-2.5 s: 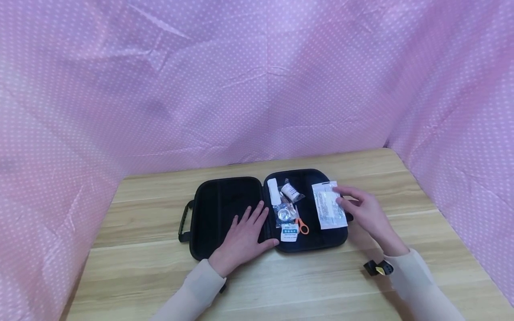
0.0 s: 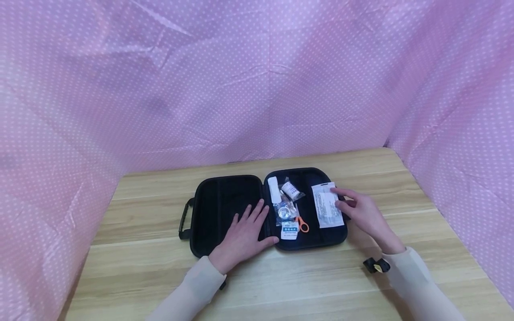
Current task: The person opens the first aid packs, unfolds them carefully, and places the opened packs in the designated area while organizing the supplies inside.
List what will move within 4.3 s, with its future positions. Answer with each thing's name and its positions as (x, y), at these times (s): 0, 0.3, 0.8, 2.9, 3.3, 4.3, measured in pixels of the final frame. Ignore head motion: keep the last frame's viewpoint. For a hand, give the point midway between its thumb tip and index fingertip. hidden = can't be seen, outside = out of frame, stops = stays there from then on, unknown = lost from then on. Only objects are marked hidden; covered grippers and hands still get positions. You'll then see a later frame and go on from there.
flat white and clear packet: (327, 205) (329, 206) (327, 212) (306, 224) stops
right hand: (335, 197) (336, 198) (332, 205) (315, 215) (326, 204) (333, 209)

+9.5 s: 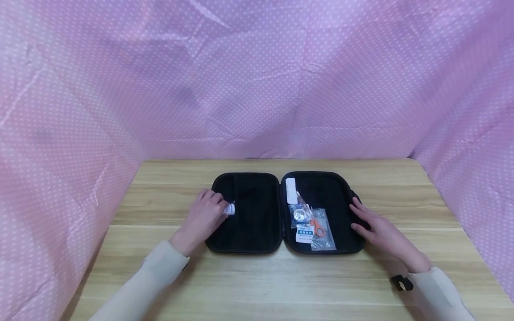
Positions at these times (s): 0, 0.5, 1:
wrapped white bandage roll: (229, 210) (234, 226) (233, 227)
left hand: (223, 211) (230, 228) (231, 230)

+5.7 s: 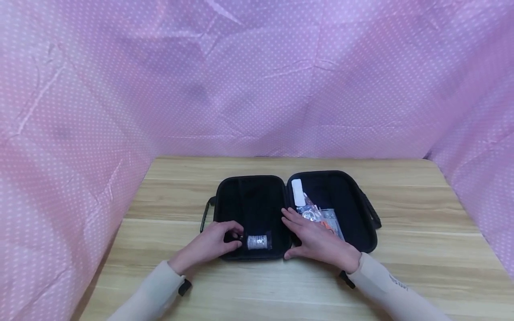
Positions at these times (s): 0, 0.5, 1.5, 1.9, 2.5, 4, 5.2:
tape roll in clear wrapper: (309, 216) (309, 216) (309, 216) (309, 216) (316, 217) (308, 209) (251, 202)
left hand: (240, 241) (245, 229) (258, 208) (295, 210) (317, 218) (312, 213) (252, 206)
right hand: (282, 239) (285, 237) (327, 229) (342, 230) (348, 235) stops

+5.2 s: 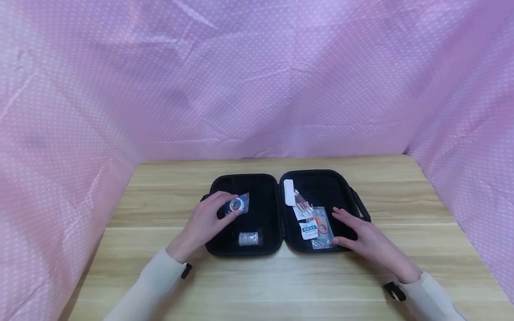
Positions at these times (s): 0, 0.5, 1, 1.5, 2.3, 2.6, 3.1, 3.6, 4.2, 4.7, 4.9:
tape roll in clear wrapper: (237, 204) (223, 212) (219, 217) (224, 221) (230, 221) (234, 221) (244, 221) stops
left hand: (237, 207) (222, 215) (216, 220) (222, 223) (220, 223) (225, 224) (231, 223) (232, 224) (229, 212) (255, 198) (269, 198)
right hand: (333, 228) (319, 229) (298, 232) (281, 240) stops

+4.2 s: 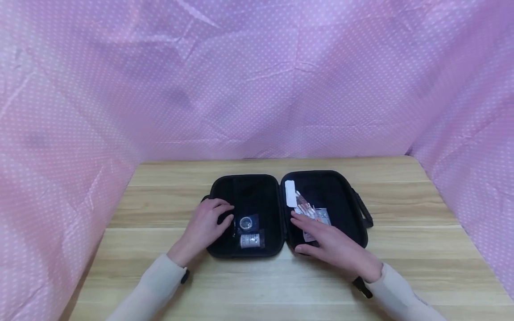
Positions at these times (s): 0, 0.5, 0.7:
left hand: (230, 214) (256, 200) (270, 199)
right hand: (293, 236) (323, 228) (331, 229)

